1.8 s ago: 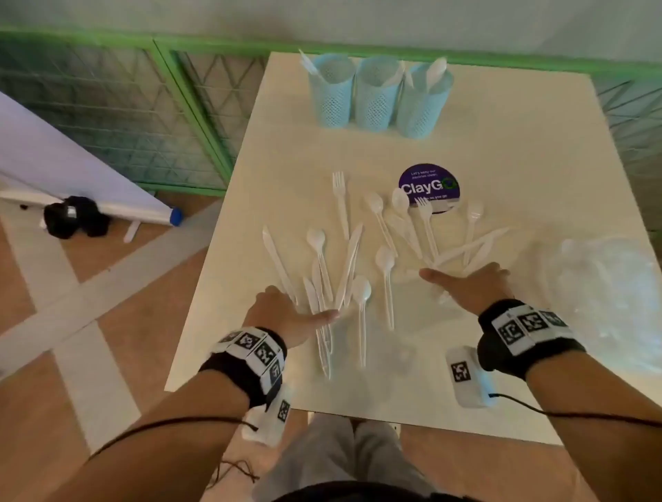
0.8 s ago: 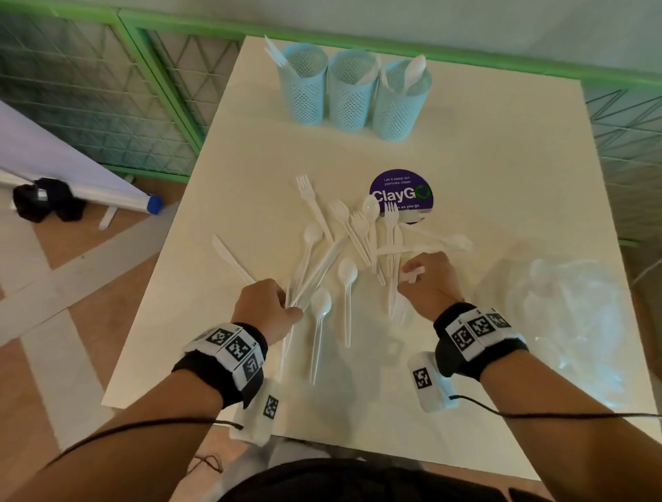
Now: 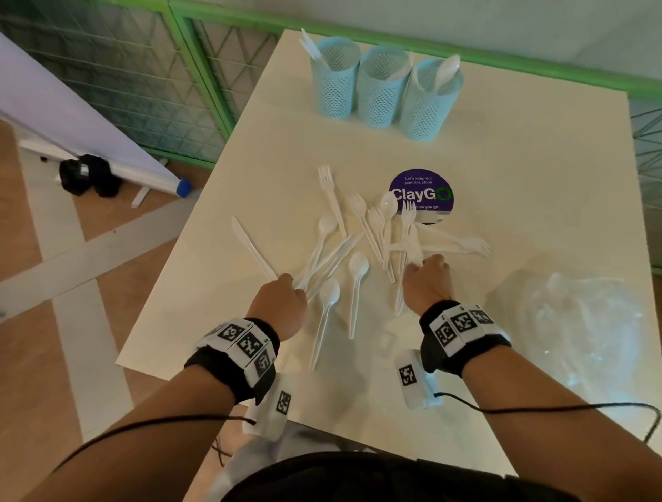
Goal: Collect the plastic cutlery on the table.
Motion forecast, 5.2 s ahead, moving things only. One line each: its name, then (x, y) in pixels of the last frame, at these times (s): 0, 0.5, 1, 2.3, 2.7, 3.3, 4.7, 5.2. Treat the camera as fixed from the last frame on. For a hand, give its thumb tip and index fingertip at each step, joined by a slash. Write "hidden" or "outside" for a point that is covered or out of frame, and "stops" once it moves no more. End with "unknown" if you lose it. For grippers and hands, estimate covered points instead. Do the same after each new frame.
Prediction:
bunch of white plastic cutlery: (321, 266) (312, 254) (274, 230) (281, 233) (292, 235) (318, 239) (302, 211) (304, 143)
bunch of white plastic spoons and forks: (414, 252) (411, 251) (448, 235) (436, 222) (446, 232) (377, 226) (358, 280) (348, 281)
white plastic fork: (331, 197) (331, 197) (331, 197) (331, 197) (331, 197) (331, 197) (331, 197) (304, 147)
white plastic spoon: (324, 318) (324, 318) (324, 318) (324, 318) (324, 318) (324, 318) (324, 318) (339, 298)
left hand: (295, 289)/(293, 300) (293, 272)/(280, 286) (254, 260)/(262, 257) (271, 257)/(267, 271) (323, 257)/(289, 268) (315, 260)/(301, 272) (283, 239)/(283, 242) (319, 166)/(288, 166)
right hand: (413, 267)/(428, 261) (415, 272)/(428, 267) (431, 266)/(455, 255) (438, 236)/(444, 235) (441, 258)/(467, 251) (347, 244)/(396, 229) (312, 309)/(366, 306) (329, 302)/(359, 306)

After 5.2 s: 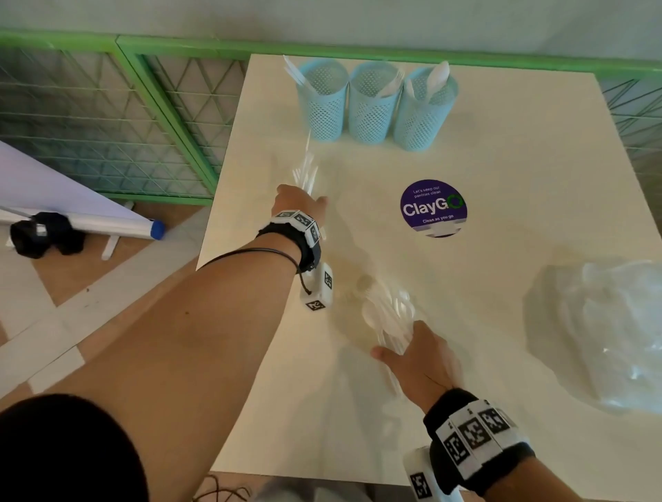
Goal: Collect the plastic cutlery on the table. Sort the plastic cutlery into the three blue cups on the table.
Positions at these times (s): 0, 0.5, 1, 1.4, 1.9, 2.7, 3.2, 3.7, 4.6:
bunch of white plastic cutlery: (306, 174) (340, 202) (325, 223) (335, 173) (327, 126) (331, 115) (337, 95) (356, 62) (325, 67)
bunch of white plastic spoons and forks: (390, 316) (368, 316) (423, 207) (413, 141) (398, 104) (451, 40) (437, 49) (424, 47) (403, 59)
left hand: (326, 196)/(291, 199) (329, 222)/(320, 237) (335, 238)/(349, 243) (385, 168)/(386, 197) (361, 136)/(364, 166) (354, 117)/(366, 126) (360, 99)/(370, 108) (404, 72)/(401, 84) (375, 76)/(368, 82)
right hand: (374, 342)/(405, 339) (375, 334)/(394, 331) (399, 242)/(418, 249) (379, 181)/(409, 200) (367, 149)/(381, 159) (439, 67)/(448, 79) (423, 81)/(443, 86) (403, 70)/(399, 84) (385, 79)/(367, 76)

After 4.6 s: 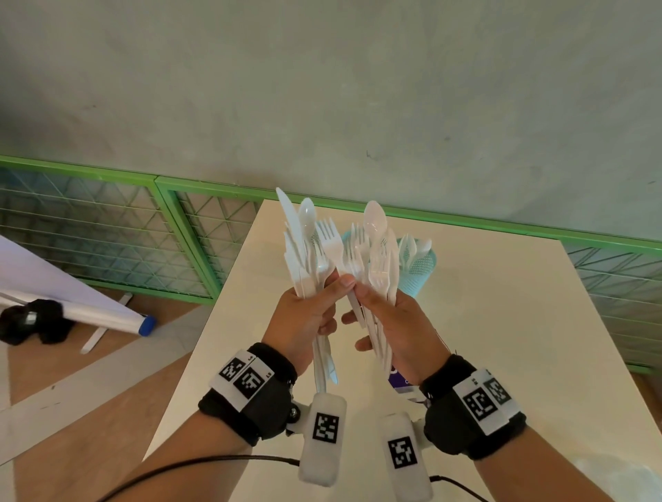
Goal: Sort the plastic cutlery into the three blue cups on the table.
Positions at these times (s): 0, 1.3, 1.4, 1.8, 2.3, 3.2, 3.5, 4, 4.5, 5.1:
bunch of white plastic cutlery: (308, 271) (316, 283) (312, 283) (314, 279) (330, 284) (313, 236) (284, 249) (279, 256) stops
bunch of white plastic spoons and forks: (375, 269) (392, 273) (396, 272) (390, 272) (398, 277) (393, 222) (367, 199) (347, 221) (345, 233) (342, 230)
left hand: (351, 280)/(344, 288) (355, 306)/(350, 307) (353, 304)/(350, 303) (355, 296)/(349, 300) (365, 311)/(350, 321) (338, 247)/(346, 256) (310, 255)/(318, 267) (304, 263)/(313, 276) (303, 263)/(308, 279) (302, 258)/(306, 274)
right hand: (360, 284)/(345, 277) (369, 283)/(359, 276) (372, 282)/(361, 283) (358, 292)/(354, 284) (364, 293)/(366, 298) (372, 237)/(375, 247) (356, 215)/(367, 222) (344, 249)/(360, 247) (354, 249)/(364, 253) (358, 250)/(371, 248)

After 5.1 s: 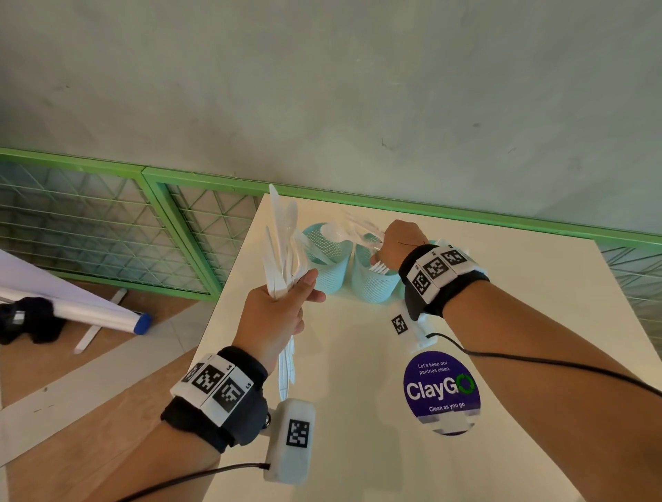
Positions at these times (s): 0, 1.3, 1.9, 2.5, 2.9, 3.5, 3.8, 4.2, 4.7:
bunch of white plastic cutlery: (283, 264) (368, 271) (391, 266) (358, 273) (371, 285) (324, 309) (319, 309) (305, 309) (305, 305)
bunch of white plastic spoons and forks: (357, 234) (473, 299) (472, 254) (457, 250) (448, 281) (380, 289) (373, 290) (358, 295) hidden
white plastic knife: hidden hidden hidden hidden hidden hidden hidden (366, 287) (377, 304)
left hand: (312, 272)/(317, 290) (416, 296)/(405, 304) (424, 290)/(417, 293) (382, 286)/(394, 303) (427, 306)/(401, 332) (373, 336)/(371, 351) (369, 331)/(368, 343) (348, 328)/(359, 341) (338, 321)/(350, 332)
right hand: (374, 256)/(392, 255) (436, 317)/(427, 315) (444, 273)/(451, 283) (438, 261)/(449, 276) (413, 261)/(410, 301) (350, 290)/(328, 296) (363, 316)/(350, 318) (352, 316)/(350, 324) (368, 311)/(366, 301)

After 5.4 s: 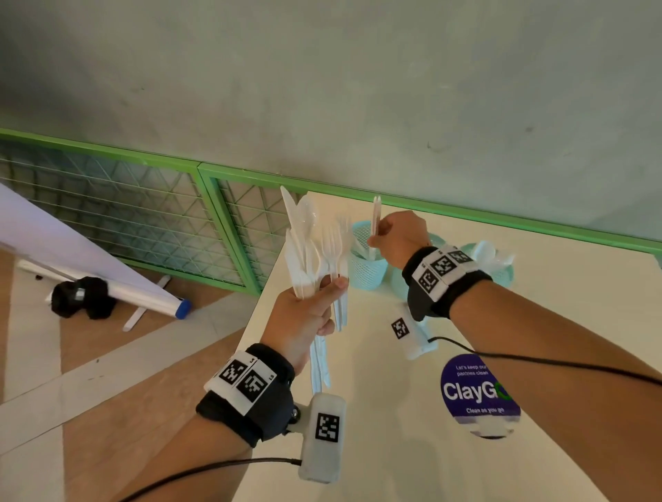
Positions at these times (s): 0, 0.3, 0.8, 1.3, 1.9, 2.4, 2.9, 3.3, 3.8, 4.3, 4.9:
bunch of white plastic cutlery: (308, 267) (316, 267) (345, 265) (349, 269) (349, 263) (364, 268) (381, 261) (380, 254) (386, 260) (370, 257) (355, 264)
bunch of white plastic forks: (335, 264) (344, 260) (439, 227) (421, 249) stops
white plastic knife: hidden hidden hidden hidden hidden hidden (419, 306) (424, 303) (419, 297) (398, 280) (375, 280)
left hand: (346, 280)/(338, 300) (352, 281)/(338, 297) (374, 279)/(380, 285) (379, 281)/(385, 288) (377, 263)/(390, 281) (408, 268)/(395, 295) (407, 275)/(423, 285) (393, 266)/(405, 267) (392, 286)/(401, 286) (375, 280)/(389, 278) (360, 290)/(359, 305)
right hand: (367, 239)/(374, 239) (355, 247)/(359, 250) (430, 225)/(437, 239) (423, 261)/(429, 267) (377, 305)/(378, 282) (373, 329)/(384, 306) (409, 326)/(397, 326) (405, 316)/(404, 318) (403, 304)/(402, 319) (392, 293)/(395, 318) (370, 292)/(369, 314)

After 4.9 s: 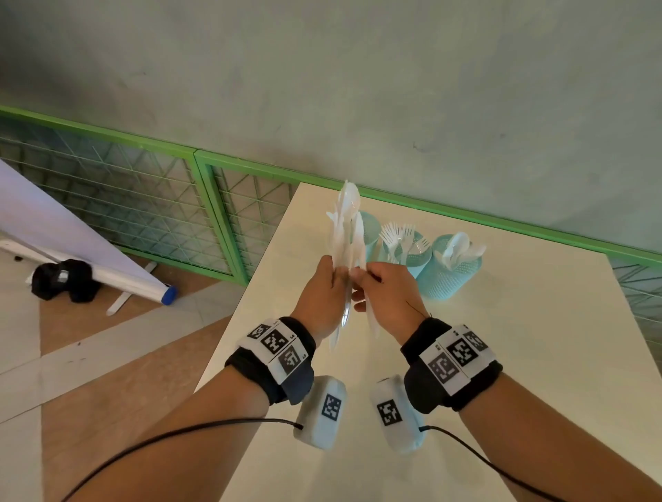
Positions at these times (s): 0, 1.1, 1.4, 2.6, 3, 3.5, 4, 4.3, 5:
bunch of white plastic cutlery: (343, 243) (293, 247) (298, 245) (351, 238) (383, 261) (386, 254) (391, 251) (408, 251) (401, 247)
white plastic knife: (360, 259) (359, 214) (340, 228) hidden hidden hidden hidden hidden hidden
white plastic knife: hidden hidden hidden (417, 237) (423, 203) (495, 201) (481, 227) (427, 252) (409, 237)
white plastic spoon: hidden hidden hidden (359, 202) (407, 229) (492, 219) (465, 245) stops
left hand: (347, 265)/(345, 280) (297, 261)/(307, 268) (303, 258)/(313, 264) (357, 264)/(370, 271) (386, 283)/(398, 296) (386, 284)/(401, 283) (388, 275)/(408, 277) (400, 276)/(426, 263) (382, 266)/(403, 262)
right hand: (355, 269)/(354, 288) (348, 235)/(360, 236) (343, 222)/(349, 217) (417, 276)/(418, 279) (399, 233)/(400, 244) (483, 220)/(480, 230) (455, 259)/(475, 246) (399, 261)/(406, 258) (398, 261)/(393, 269)

